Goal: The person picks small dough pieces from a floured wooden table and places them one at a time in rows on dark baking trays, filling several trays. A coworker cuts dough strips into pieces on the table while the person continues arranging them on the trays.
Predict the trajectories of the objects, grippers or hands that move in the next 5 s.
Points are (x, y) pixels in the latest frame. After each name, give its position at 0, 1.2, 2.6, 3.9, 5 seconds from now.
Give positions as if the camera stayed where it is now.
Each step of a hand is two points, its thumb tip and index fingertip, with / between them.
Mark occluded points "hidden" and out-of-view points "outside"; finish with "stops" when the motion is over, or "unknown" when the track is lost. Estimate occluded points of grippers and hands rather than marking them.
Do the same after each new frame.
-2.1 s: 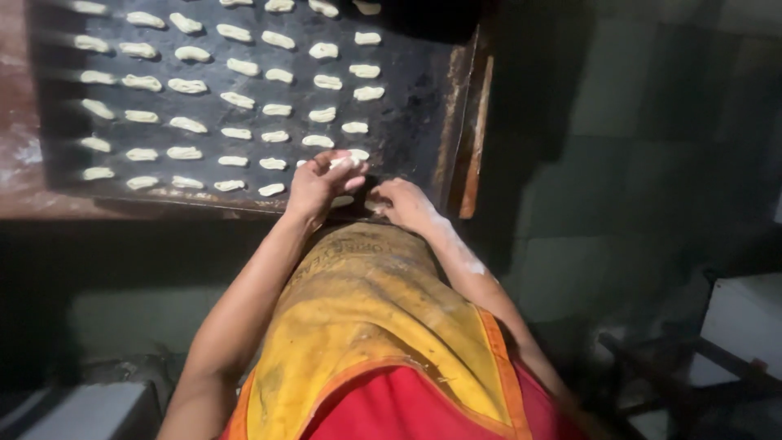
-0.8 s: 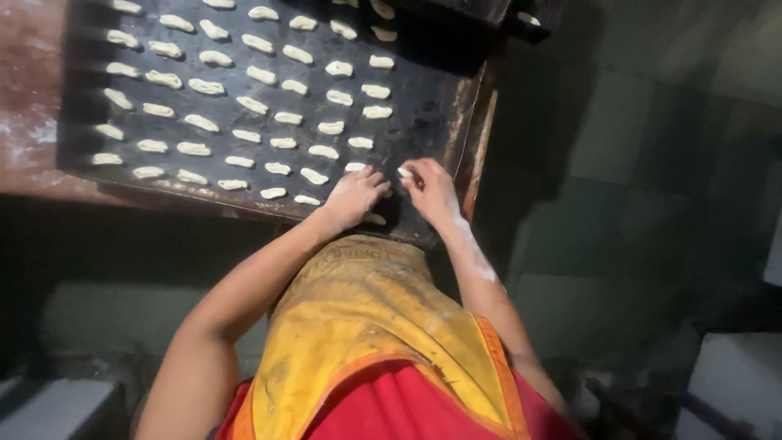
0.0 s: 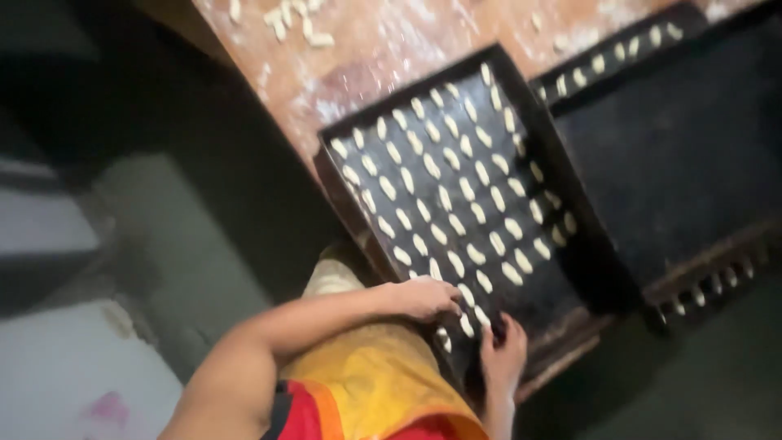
handful of dough pieces: hidden (262, 63) (293, 82) (476, 334) (503, 396)
small bunch of dough pieces: hidden (307, 68) (322, 21) (513, 369) outside
left hand: (444, 316)/(452, 313) (267, 71)/(249, 45) (299, 85)/(296, 66) (478, 335)/(484, 325) (497, 407)/(518, 397)
right hand: (488, 327)/(503, 314) (309, 73)/(315, 70) (320, 32)/(338, 21) (505, 368)/(510, 353) outside

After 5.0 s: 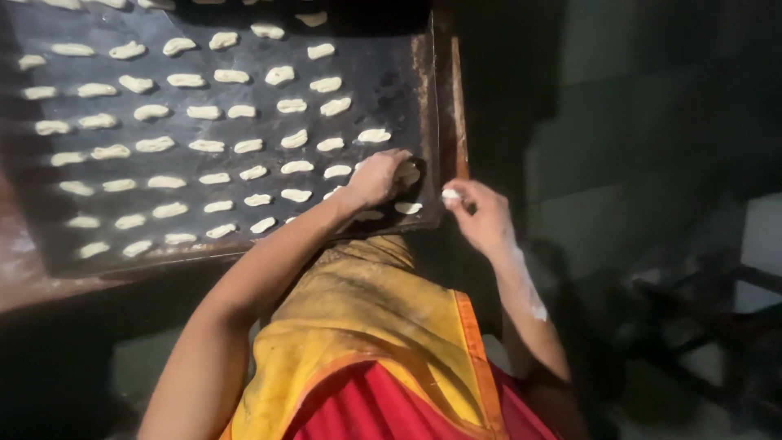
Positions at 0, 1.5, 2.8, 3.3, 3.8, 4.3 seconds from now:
handful of dough pieces: (403, 174) (372, 157) (331, 146) (300, 160) (329, 159) hidden
small bunch of dough pieces: (451, 196) (402, 143) (380, 128) stops
left hand: (408, 186)/(412, 160) (374, 164)/(376, 149) (313, 132)/(333, 121) (311, 172)/(308, 140) (346, 167)/(341, 147) (362, 170)/(360, 155)
right hand: (446, 202)/(444, 186) (411, 154)/(404, 133) (379, 152)/(374, 126) (364, 174)/(353, 160) (383, 145)/(382, 129) (378, 168)/(368, 149)

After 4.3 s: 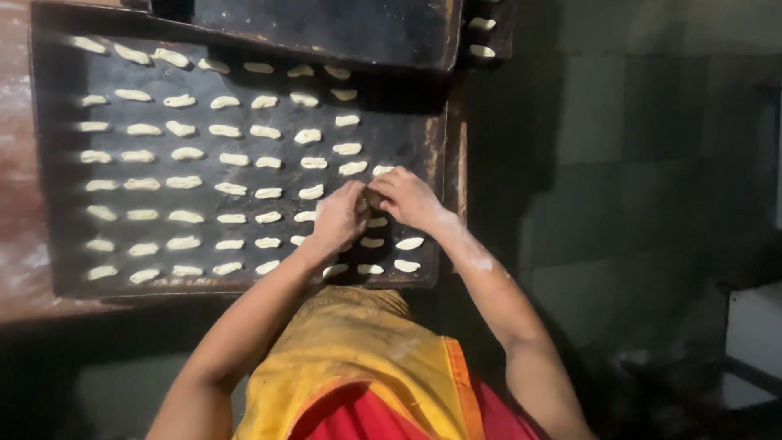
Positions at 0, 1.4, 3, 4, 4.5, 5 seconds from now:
left hand: (366, 206)/(365, 193) (373, 129)/(382, 110) outside outside outside unknown
right hand: (380, 204)/(372, 187) (429, 196)/(447, 176) (282, 186)/(285, 178) outside outside outside

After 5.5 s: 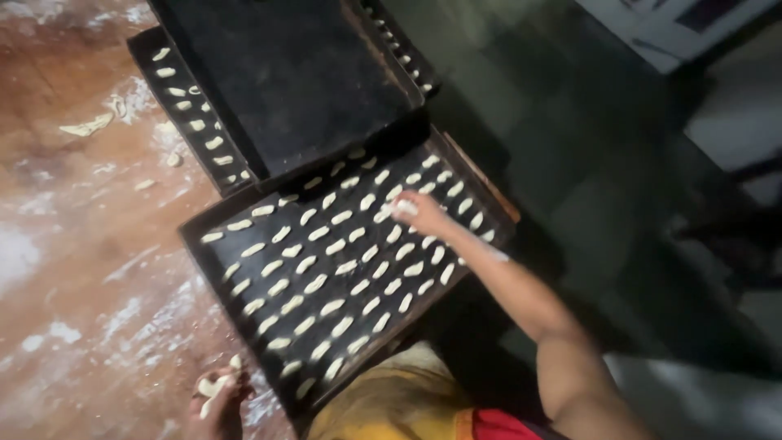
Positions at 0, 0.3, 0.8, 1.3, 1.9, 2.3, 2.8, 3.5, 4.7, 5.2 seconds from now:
handful of dough pieces: (265, 319) (338, 287) (394, 180) (398, 170) (403, 158) hidden hidden hidden (424, 190) hidden
small bunch of dough pieces: (406, 207) (419, 175) (430, 172) (442, 168) (463, 155) (463, 155) (463, 155) hidden hidden hidden
right hand: (393, 217)/(392, 205) (417, 175)/(411, 170) (424, 178)/(416, 172) (435, 177)/(426, 173) (457, 185)/(457, 167) (465, 189)/(465, 173) (462, 189)/(463, 173) (464, 187)/(465, 172) (463, 187)/(462, 172) (449, 148)/(445, 139)

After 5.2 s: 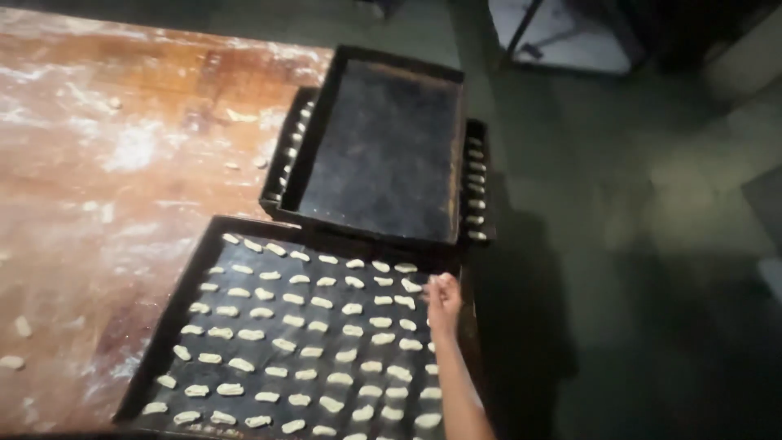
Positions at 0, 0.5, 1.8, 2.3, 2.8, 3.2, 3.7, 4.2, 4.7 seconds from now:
dark baking tray filled with dough rows: (299, 342) (295, 340) hidden hidden outside stops
dark baking tray, mostly empty: (381, 147) (381, 170) (379, 299) (389, 343) stops
small dough piece: hidden hidden (93, 342) (93, 342) (93, 342) (64, 414) (245, 377) (290, 409) (332, 439)
small dough piece: hidden hidden (139, 326) (139, 326) (139, 326) (141, 399) (374, 423) (368, 426) (362, 429)
right hand: (434, 282)/(441, 275) (408, 238)/(405, 241) outside/(404, 432) (279, 373)/(280, 361) (179, 416)/(182, 402) (157, 401)/(166, 385) (381, 433)/(391, 428) outside/(363, 431) (364, 436)/(376, 436)

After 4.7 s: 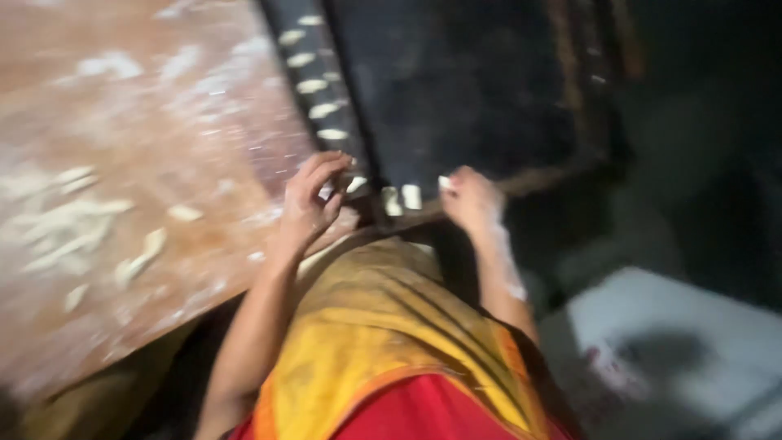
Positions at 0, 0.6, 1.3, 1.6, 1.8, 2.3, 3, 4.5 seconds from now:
small dough piece: (445, 183) (451, 190) (459, 198) (459, 198) (459, 198) (459, 198) (459, 198) hidden
small dough piece: (184, 213) (184, 213) (491, 178) (471, 202) (461, 190) (461, 190) (461, 190) hidden
small bunch of dough pieces: hidden (156, 251) (182, 244) (194, 251) (343, 195) (495, 172) (510, 172) hidden
left hand: (341, 188)/(348, 161) (168, 259)/(144, 243) (191, 250)/(173, 252) (205, 248)/(200, 253) (351, 204)/(346, 182) (488, 157)/(504, 162) (499, 153)/(514, 167) (119, 205)/(87, 175)
right hand: (445, 188)/(457, 182) (214, 222)/(217, 195) (483, 174)/(492, 169) (471, 209)/(484, 196) (538, 221)/(556, 211) (571, 243)/(582, 237) (565, 236)/(574, 230) (153, 162)/(155, 139)

